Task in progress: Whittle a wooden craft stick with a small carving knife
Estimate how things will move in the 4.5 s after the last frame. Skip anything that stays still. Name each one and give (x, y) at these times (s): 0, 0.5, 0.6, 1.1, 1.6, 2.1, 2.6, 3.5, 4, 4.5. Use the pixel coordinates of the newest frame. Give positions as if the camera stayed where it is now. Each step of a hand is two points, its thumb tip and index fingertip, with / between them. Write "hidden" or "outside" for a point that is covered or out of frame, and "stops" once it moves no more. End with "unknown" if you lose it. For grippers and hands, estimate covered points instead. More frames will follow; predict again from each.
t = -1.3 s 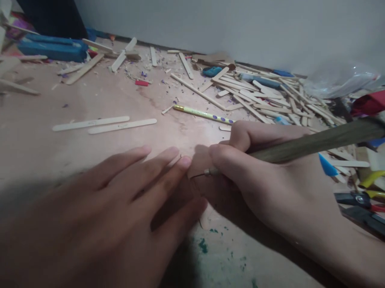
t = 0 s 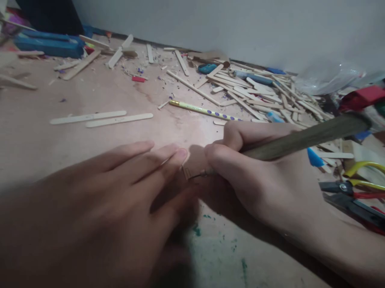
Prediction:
small carving knife with wooden handle: (280, 147) (294, 135) hidden (273, 128) (257, 156) (238, 176) (240, 181) hidden hidden (238, 180)
notched wooden craft stick: (188, 176) (189, 181) (186, 182) (181, 182) (178, 188) (179, 190) (178, 191) (178, 191) (174, 210) hidden
left hand: (185, 247)/(202, 195) (183, 231)/(193, 199) (178, 216)/(196, 202) (183, 201)/(181, 152) (177, 209)/(188, 159) (185, 220)/(191, 161) (183, 217)/(190, 162) (187, 218)/(190, 160) (155, 189)/(178, 191) unknown
right hand: (210, 151)/(249, 178) (205, 122)/(247, 160) (204, 125)/(243, 139) (237, 141)/(217, 137) (235, 162)/(221, 162) (221, 188)/(187, 168) (227, 194)/(199, 176) unknown

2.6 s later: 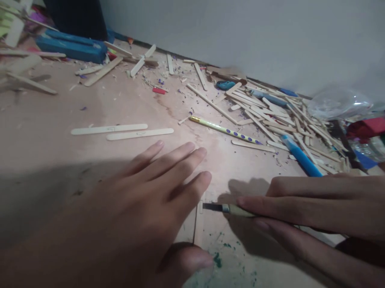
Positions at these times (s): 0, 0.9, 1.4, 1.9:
notched wooden craft stick: (200, 213) (200, 214) (202, 240) hidden
left hand: (205, 242)/(212, 182) (210, 245)/(212, 181) (182, 213)/(202, 215) unknown

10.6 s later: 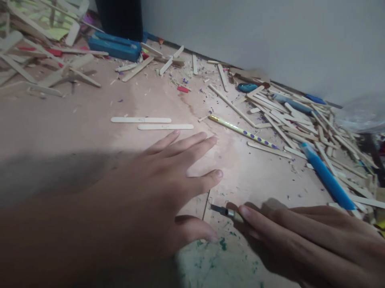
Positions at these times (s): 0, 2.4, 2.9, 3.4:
small carving knife with wooden handle: (268, 230) (267, 230) (272, 233) (274, 221)
notched wooden craft stick: (210, 203) (213, 211) (216, 208) (209, 200)
left hand: (213, 225)/(218, 177) (193, 187)/(205, 193) (178, 196)/(201, 196) (191, 231)/(207, 212)
right hand: (270, 231)/(235, 211) (258, 221)/(232, 205) (260, 228)/(243, 219) (267, 216)/(243, 209)

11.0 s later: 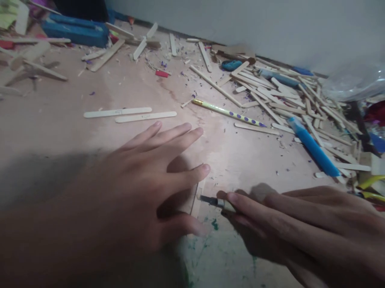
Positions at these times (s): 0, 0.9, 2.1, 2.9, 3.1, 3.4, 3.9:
small carving knife with wooden handle: (262, 219) (262, 217) (266, 212) (261, 202) (262, 202) (259, 199) (256, 203)
notched wooden craft stick: (198, 198) (197, 198) (201, 206) (208, 189) stops
left hand: (204, 225)/(204, 183) (204, 225)/(205, 174) (170, 178)/(198, 181) (181, 176)/(185, 190) (176, 176)/(182, 190) (176, 180)/(173, 198) (174, 177)/(183, 191)
right hand: (251, 222)/(224, 194) (241, 209)/(222, 198) (243, 207)/(224, 200) (239, 200)/(224, 191) (243, 198)/(227, 192) (244, 198)/(227, 189) (239, 196)/(223, 186)

